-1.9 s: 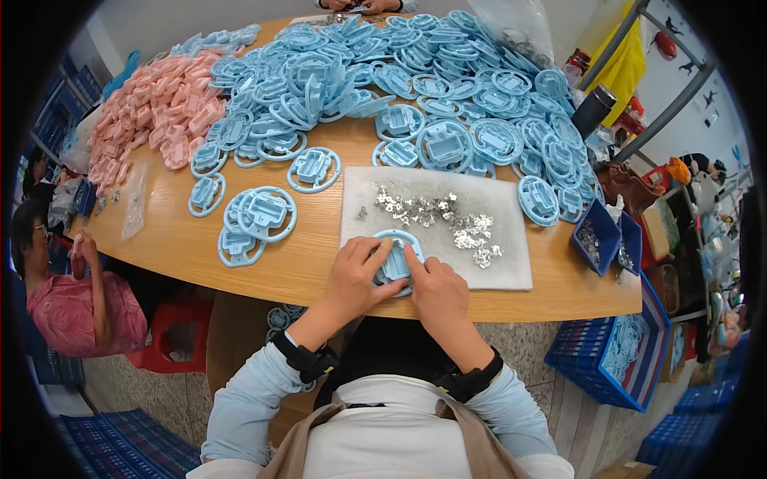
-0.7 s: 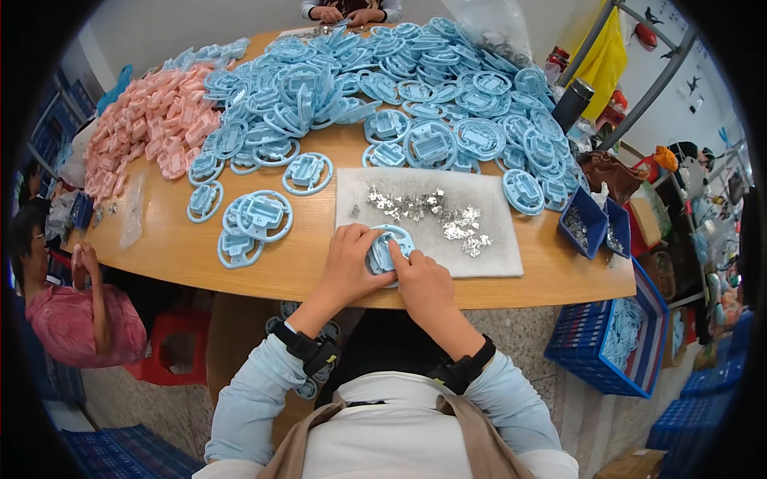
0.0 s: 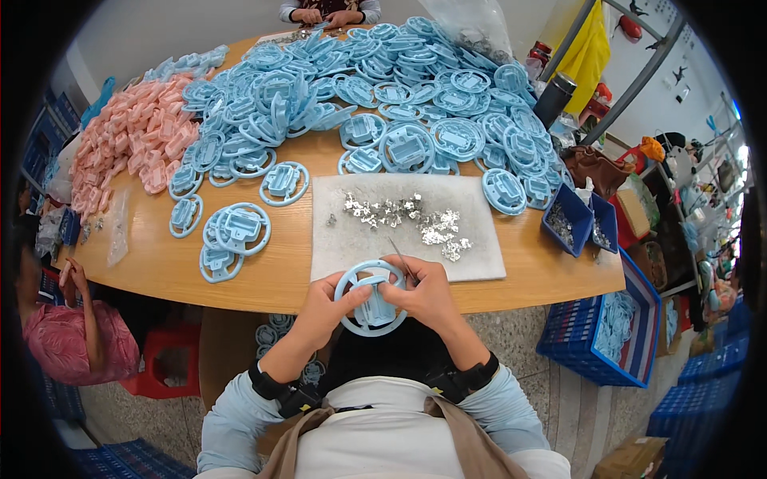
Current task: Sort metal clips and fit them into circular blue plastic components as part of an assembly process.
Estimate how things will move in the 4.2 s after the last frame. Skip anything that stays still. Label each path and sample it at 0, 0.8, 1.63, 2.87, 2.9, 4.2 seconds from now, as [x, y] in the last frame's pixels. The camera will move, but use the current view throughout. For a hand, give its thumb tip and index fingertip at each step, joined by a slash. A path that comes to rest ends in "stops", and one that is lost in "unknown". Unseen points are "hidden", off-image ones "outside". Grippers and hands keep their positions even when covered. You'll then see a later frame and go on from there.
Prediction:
round light-blue plastic component: [372, 298] [359, 268] [383, 276] [379, 275] [378, 275] [384, 268]
thin metal pick tool: [401, 261] [445, 241] [382, 246] [368, 264] [368, 267] hidden
left hand: [368, 292]/[367, 275] [349, 273]/[356, 268] [389, 296]/[377, 250] [391, 294]/[376, 249] [392, 293]/[376, 249] [383, 278]/[375, 247]
right hand: [383, 290]/[380, 269] [441, 245]/[444, 244] [390, 256]/[395, 253] [388, 267]/[382, 254] [388, 269]/[382, 255] [390, 286]/[383, 257]

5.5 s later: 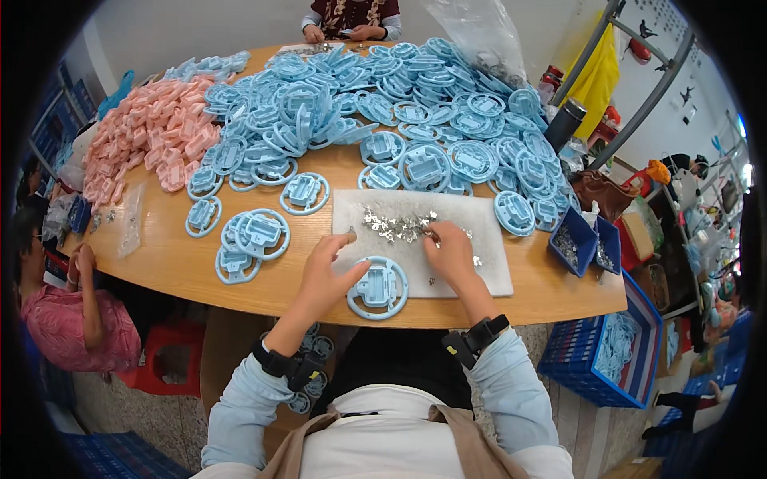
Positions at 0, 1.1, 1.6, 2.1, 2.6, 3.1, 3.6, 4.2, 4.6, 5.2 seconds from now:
thin metal pick tool: [430, 235] hidden hidden [437, 258] [400, 274] [397, 272] [382, 272] [397, 267] [388, 259] [398, 273]
left hand: [367, 262]/[355, 244] [370, 284]/[365, 280] [366, 281]/[364, 274] [388, 306]/[373, 264] [392, 308]/[378, 249] [390, 306]/[378, 255] [384, 304]/[375, 255] [376, 285]/[378, 279] [391, 306]/[380, 260] [387, 302]/[380, 261]
right hand: [428, 237]/[426, 231] [418, 218]/[426, 217] [427, 241]/[430, 239] [427, 260]/[429, 256] [395, 277]/[392, 268] [393, 277]/[391, 267] [388, 285]/[385, 276] [390, 279]/[387, 269] [394, 275]/[393, 266] [392, 284]/[396, 266]

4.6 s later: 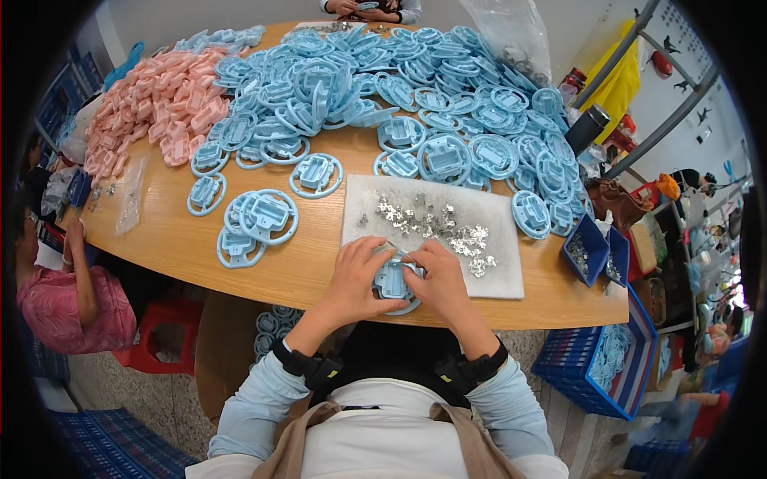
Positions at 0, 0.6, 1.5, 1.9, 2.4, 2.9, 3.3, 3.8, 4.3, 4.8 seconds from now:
round light-blue plastic component: [394, 281] [396, 280] [258, 343] hidden hidden hidden hidden hidden hidden hidden
round light-blue plastic component: [270, 216] [270, 216] [270, 216] [271, 212] [282, 237] [341, 252] [376, 251] [380, 259] [385, 275] [391, 276]
thin metal pick tool: [401, 253] [410, 268] [320, 328] [384, 312] [383, 229] [418, 241] [460, 256] [459, 256] [430, 242] [391, 217]
left hand: [400, 301]/[393, 253] [396, 297]/[392, 254] [249, 328]/[243, 318] [277, 217]/[252, 184] [273, 228]/[278, 193] [341, 267]/[368, 245] [390, 258]/[392, 210] [384, 280]/[384, 239] [393, 291]/[385, 245] [395, 286]/[376, 247]
right hand: [407, 269]/[405, 260] [403, 279]/[408, 260] [315, 334]/[312, 307] [386, 314]/[385, 303] [385, 236]/[383, 227] [418, 252]/[418, 249] [448, 265]/[449, 260] [450, 262]/[453, 258] [428, 247]/[429, 241] [395, 223]/[395, 219]

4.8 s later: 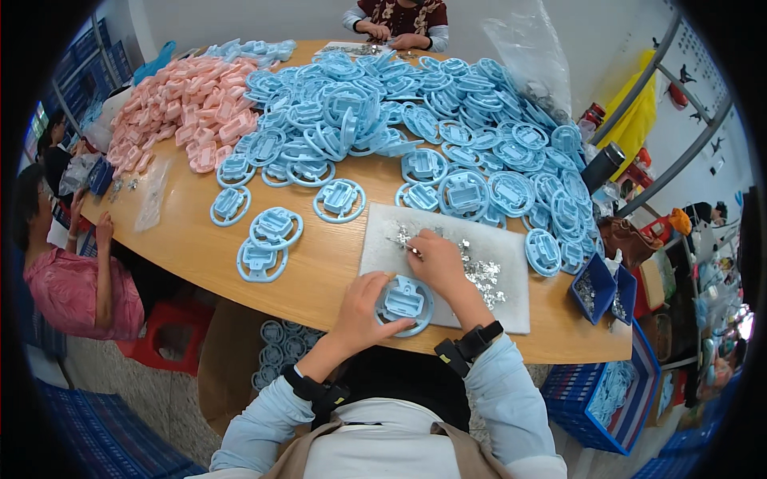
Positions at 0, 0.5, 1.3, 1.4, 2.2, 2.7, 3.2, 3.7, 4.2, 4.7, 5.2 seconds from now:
round light-blue plastic component: [403, 304] [397, 306] [420, 310] [420, 311] [418, 310] [417, 310] [414, 311] [417, 308] [422, 313] [406, 338] [402, 339]
thin metal pick tool: [406, 247] [417, 274] [446, 294] [442, 295] [436, 297] [426, 298] [422, 284] [427, 294] [433, 306] [439, 318] [435, 320]
left hand: [405, 314]/[390, 276] [392, 288]/[391, 282] [413, 329]/[422, 278] [411, 330]/[418, 278] [411, 330]/[414, 291] [414, 330]/[412, 292] [415, 330]/[413, 291] [416, 328]/[414, 285] [419, 334]/[419, 291] [398, 333]/[396, 318] [379, 327]/[384, 323]
right hand: [409, 253]/[410, 249] [401, 287]/[403, 281] [432, 298]/[434, 288] [428, 301]/[429, 290] [424, 300]/[423, 289] [427, 302]/[422, 289] [420, 297]/[421, 290] [430, 325]/[426, 300] [432, 307]/[439, 284] [410, 329]/[417, 308] [425, 326]/[429, 310]

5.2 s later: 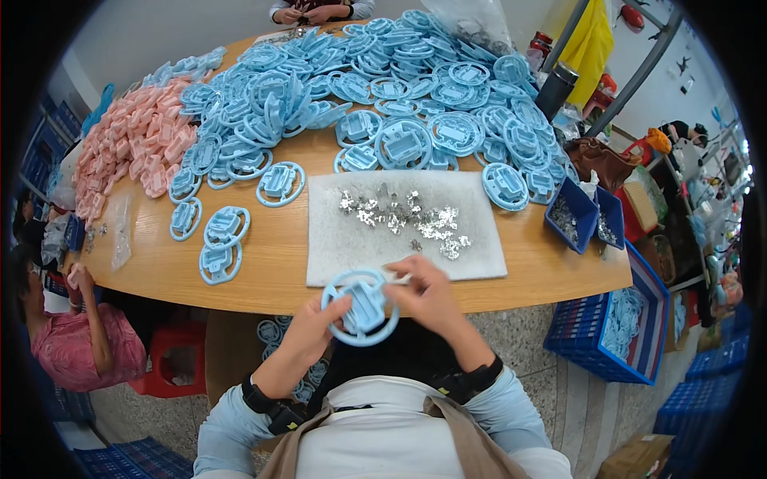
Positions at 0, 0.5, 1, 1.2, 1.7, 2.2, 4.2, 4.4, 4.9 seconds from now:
round light-blue plastic component: [361, 307] [357, 290] [380, 290] [379, 291] [378, 289] [379, 270] stops
thin metal pick tool: [400, 280] [423, 248] [402, 251] [397, 261] hidden hidden hidden hidden hidden
left hand: [342, 298]/[349, 294] [352, 321]/[361, 291] [367, 313]/[370, 263] [380, 316]/[380, 264] [385, 313]/[376, 267] [383, 291]/[371, 249] [382, 284]/[368, 246] stops
right hand: [391, 288]/[392, 271] [411, 266]/[413, 263] [389, 266]/[390, 262] [389, 271]/[391, 264] [386, 285]/[383, 270] [400, 287]/[384, 256] [391, 282]/[383, 253] [393, 282]/[385, 255] [393, 288]/[381, 260]

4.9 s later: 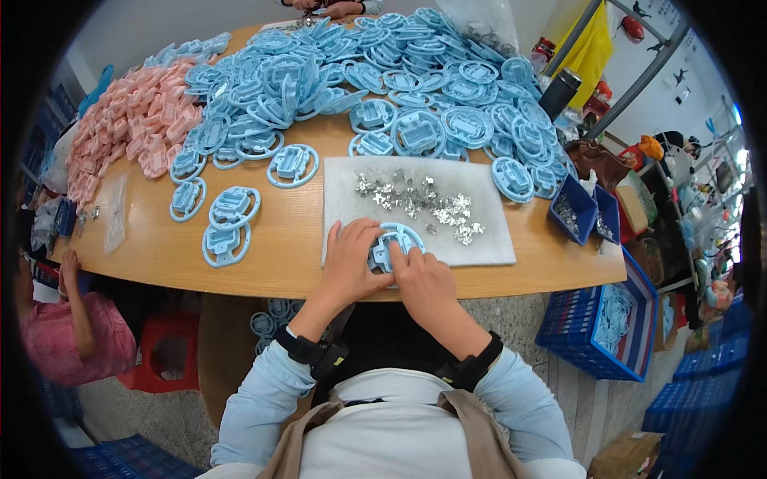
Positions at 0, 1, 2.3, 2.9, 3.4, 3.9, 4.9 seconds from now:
round light-blue plastic component: [394, 253] [397, 269] [389, 246] [382, 255] [392, 254] [383, 256] [357, 268]
thin metal pick tool: hidden [429, 236] [424, 184] [467, 241] [431, 250] [416, 242] [389, 228]
left hand: [394, 270]/[382, 233] [409, 286]/[384, 240] [396, 244]/[379, 212] [387, 277]/[389, 233] [412, 254]/[415, 238] [395, 259]/[382, 226] [353, 265]/[346, 244]
right hand: [406, 272]/[396, 244] [421, 254]/[415, 238] [431, 190]/[431, 190] [457, 245]/[457, 238] [431, 253]/[431, 247] [401, 246]/[403, 238] [364, 257]/[367, 232]

